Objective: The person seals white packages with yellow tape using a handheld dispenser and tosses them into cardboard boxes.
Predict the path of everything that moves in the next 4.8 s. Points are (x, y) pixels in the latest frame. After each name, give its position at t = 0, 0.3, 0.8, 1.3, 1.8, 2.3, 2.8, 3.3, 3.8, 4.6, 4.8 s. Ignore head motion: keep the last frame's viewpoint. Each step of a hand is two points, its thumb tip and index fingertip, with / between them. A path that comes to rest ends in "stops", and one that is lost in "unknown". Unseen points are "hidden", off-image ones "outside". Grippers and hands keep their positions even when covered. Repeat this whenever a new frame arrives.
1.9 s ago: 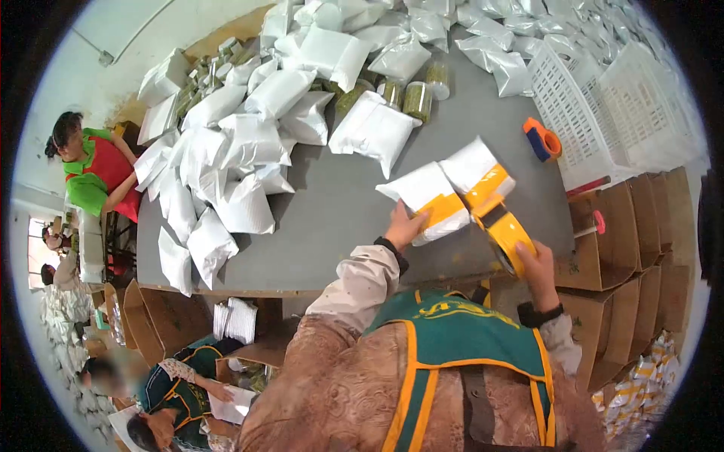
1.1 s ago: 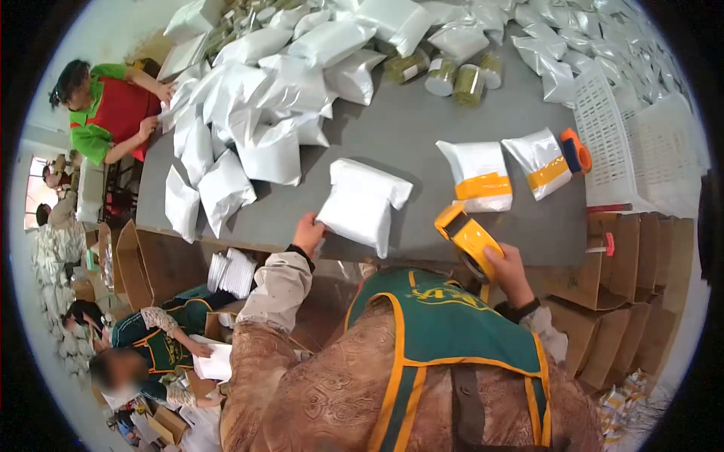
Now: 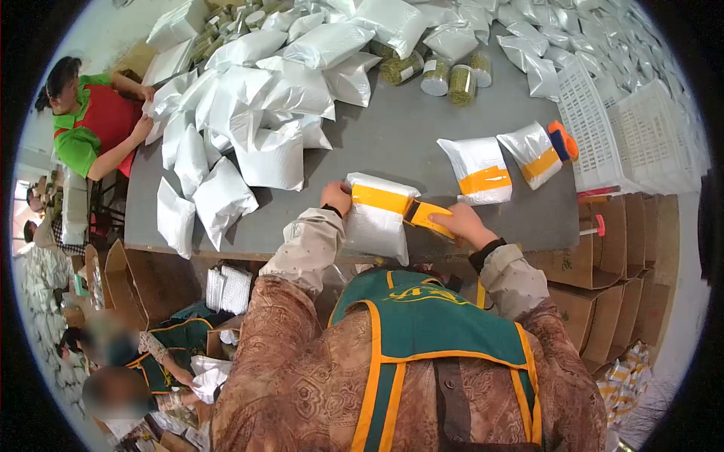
yellow tape dispenser: (433, 218) (427, 218) (340, 193) (402, 214) (407, 197) (451, 183) (510, 203) (382, 224) (360, 253) stops
white package with yellow tape: (379, 217) (367, 225) (342, 227) (338, 219) (335, 216) (359, 202) (412, 154) stops
white package with yellow tape: (273, 156) (273, 156) (273, 156) (273, 156) (273, 156) (273, 156) (254, 154) (318, 216) stops
left hand: (351, 189)/(348, 192) (343, 200)/(356, 204) (334, 218)/(312, 196) (321, 211)/(318, 202) (311, 218)/(325, 220) (335, 204)/(347, 207) (292, 149)/(278, 137) (292, 267)/(282, 255) (283, 255)/(285, 254) (315, 253)/(320, 256) (318, 251)/(320, 250)
right hand: (435, 219)/(452, 224) (434, 222)/(446, 223) (345, 192)/(367, 194) (395, 215)/(418, 210) (411, 193)/(420, 199) (475, 181)/(463, 171) (540, 201)/(522, 195) (399, 230)/(400, 229) (379, 254)/(388, 243) (381, 261)/(387, 255) (381, 259)/(391, 250)

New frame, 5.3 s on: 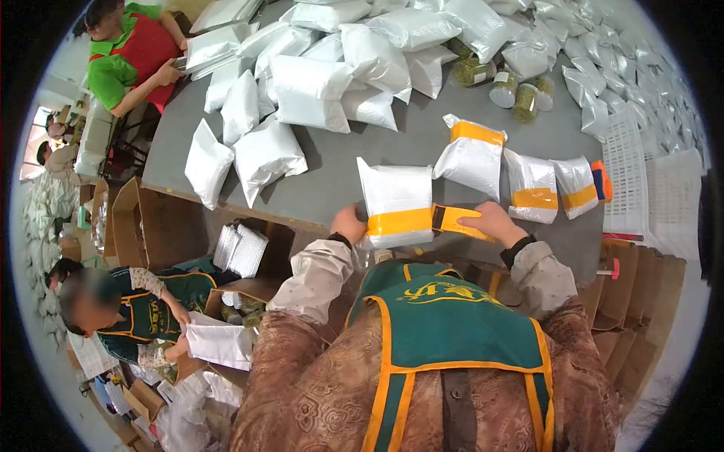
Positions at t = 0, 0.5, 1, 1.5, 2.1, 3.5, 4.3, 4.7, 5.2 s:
yellow tape dispenser: (464, 221) (445, 215) (391, 206) (456, 223) (448, 219) (469, 218) stops
white package with yellow tape: (532, 186) (532, 186) (532, 186) (532, 186) (532, 186) (532, 186) (549, 217) (668, 339) hidden
white package with yellow tape: (472, 156) (472, 156) (472, 156) (472, 156) (472, 156) (472, 156) (482, 161) (684, 297) hidden
white package with yellow tape: (397, 203) (379, 198) (392, 192) (396, 195) (389, 201) (571, 231) (674, 331) hidden hidden
left hand: (366, 218)/(360, 216) (357, 224)/(374, 225) (374, 219)/(366, 191) (375, 214)/(374, 198) (359, 217)/(361, 215) (527, 233)/(535, 199) (469, 178)/(471, 169) (660, 306)/(670, 289) (518, 269)/(510, 261)
right hand: (462, 223)/(478, 221) (457, 214)/(455, 219) (390, 207)/(410, 205) (456, 225)/(470, 217) (438, 240)/(443, 233) (598, 287)/(597, 262) (575, 238)/(562, 232) (644, 373)/(647, 363) (606, 225)/(612, 211)

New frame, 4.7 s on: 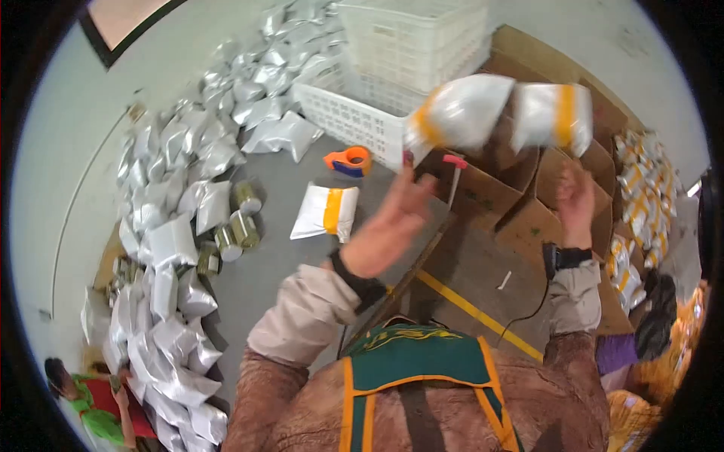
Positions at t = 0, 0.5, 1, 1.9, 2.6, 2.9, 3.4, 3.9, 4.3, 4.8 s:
yellow tape dispenser: (285, 359) (285, 359) (285, 359) (277, 368) (274, 342) (277, 371) (308, 359) (308, 359) (252, 390) (236, 401)
white package with yellow tape: (326, 211) (326, 211) (295, 231) hidden hidden hidden hidden hidden hidden hidden
white package with yellow tape: (180, 385) (180, 385) (180, 385) (173, 392) (235, 395) (218, 409) (218, 409) (256, 388) (259, 408) (248, 426)
left hand: (417, 222)/(415, 171) (329, 356)/(328, 350) (303, 415)/(307, 411) (194, 392)/(170, 406) (274, 388)/(243, 383) (253, 382)/(262, 375) (212, 378)/(218, 376) (252, 375)/(264, 379) (250, 405)/(259, 401) (248, 423)/(249, 422)
right hand: (584, 173)/(571, 164) (370, 195)/(358, 180) (305, 213)/(308, 215) (290, 379)/(275, 366) (277, 348)/(282, 345) (280, 375)/(286, 369) (308, 369)/(316, 359) (299, 365)/(318, 351) (250, 397)/(259, 379) (233, 405)/(239, 390)

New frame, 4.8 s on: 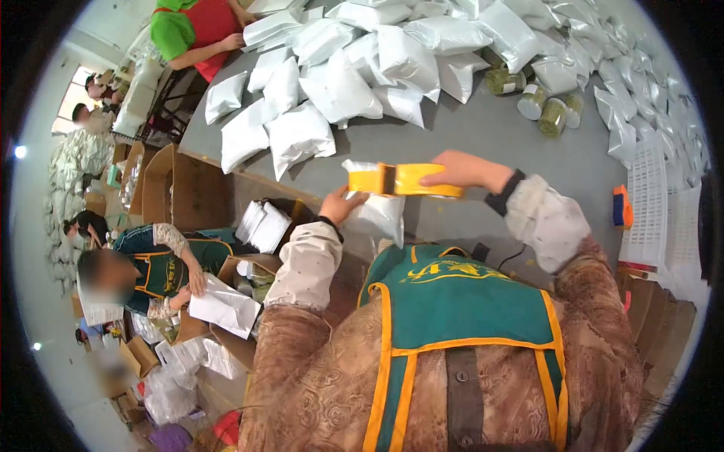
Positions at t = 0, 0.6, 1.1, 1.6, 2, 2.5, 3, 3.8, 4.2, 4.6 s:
yellow tape dispenser: (419, 181) (431, 203) (472, 147) (489, 133) (597, 191) (529, 197) (510, 190) (416, 225) (437, 231) (437, 225)
white package with yellow tape: (376, 203) (399, 201) (399, 185) (413, 184) (483, 176) stops
white package with yellow tape: (300, 137) (300, 137) (300, 137) (300, 137) (300, 137) (291, 140) (378, 187) (373, 174) (373, 174) (373, 180)
left hand: (367, 196)/(356, 192) (385, 205)/(399, 204) (405, 195)/(421, 200) (419, 189)/(434, 189) (406, 152)/(388, 149) (313, 154)/(313, 154) (402, 234)/(403, 225) (374, 206)/(378, 205) (357, 185)/(354, 185) (364, 195)/(368, 196)
right hand: (424, 184)/(433, 179) (424, 211)/(439, 203) (509, 144)/(489, 153) (514, 132)/(498, 134) (606, 196)/(596, 193) (546, 203)/(536, 208) (529, 196)/(517, 202) (439, 240)/(441, 235) (441, 236)/(458, 238) (444, 227)/(453, 235)

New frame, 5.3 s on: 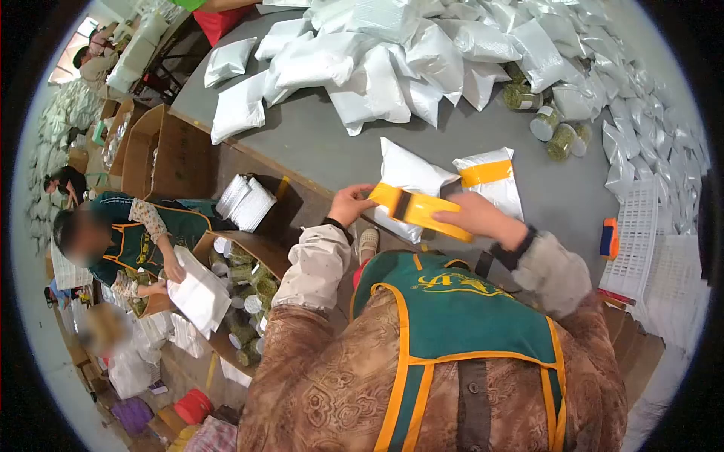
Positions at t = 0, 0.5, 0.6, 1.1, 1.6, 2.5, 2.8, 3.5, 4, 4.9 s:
yellow tape dispenser: (428, 212) (444, 233) (440, 230) (452, 192) (579, 245) (538, 234) (484, 240) (508, 217) (516, 207) (495, 227)
white package with yellow tape: (409, 184) (413, 190) (410, 188) (397, 190) (474, 174) (601, 246) stops
white package with yellow tape: (370, 92) (370, 92) (370, 92) (370, 92) (370, 92) (435, 192) (456, 187) (456, 187) (461, 186) (446, 186)
left hand: (374, 206)/(370, 190) (379, 203)/(384, 193) (375, 200)/(380, 195) (361, 209)/(370, 208) (464, 193)/(466, 164) (412, 215)/(407, 194) (440, 218)/(441, 219) (378, 190)/(376, 185) (432, 206)/(448, 215) (411, 191)/(408, 191)
right hand: (435, 219)/(451, 214) (442, 239)/(458, 239) (437, 239)/(453, 238) (476, 193)/(457, 201) (595, 260)/(583, 251) (556, 242)/(544, 242) (501, 251)/(499, 247) (509, 218)/(518, 213) (530, 209)/(520, 211) (494, 226)/(503, 228)

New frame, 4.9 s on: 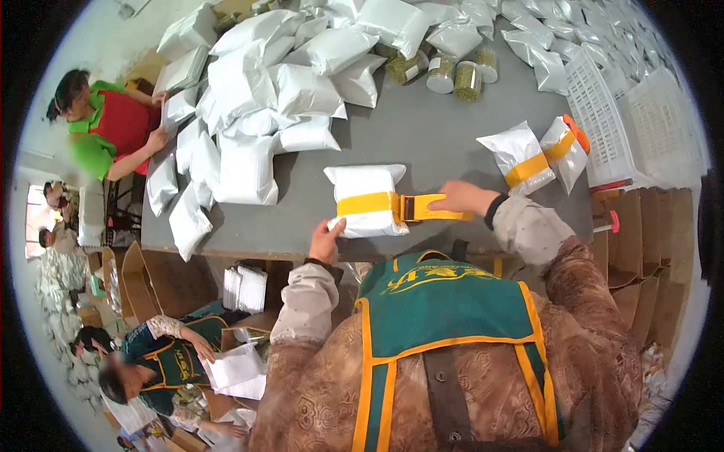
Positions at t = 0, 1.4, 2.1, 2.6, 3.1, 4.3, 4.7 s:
yellow tape dispenser: (436, 207) (483, 165) (438, 195) (361, 240) (412, 242) (402, 245) (366, 255)
white package with yellow tape: (368, 200) (406, 186) (449, 163) stops
white package with yellow tape: (247, 171) (247, 171) (255, 183) (316, 205) (355, 206) (322, 229) (328, 220)
left hand: (343, 221)/(342, 221) (386, 194)/(396, 198) (279, 202)/(253, 214) (319, 232)/(332, 233) (315, 214)/(310, 210) (303, 246)/(304, 236) (302, 242)/(314, 238)
right hand: (431, 207)/(445, 202) (504, 168)/(495, 160) (457, 196)/(448, 203) (376, 241)/(382, 243) (416, 245)/(433, 245) (399, 243)/(424, 236) (366, 267)/(385, 259)

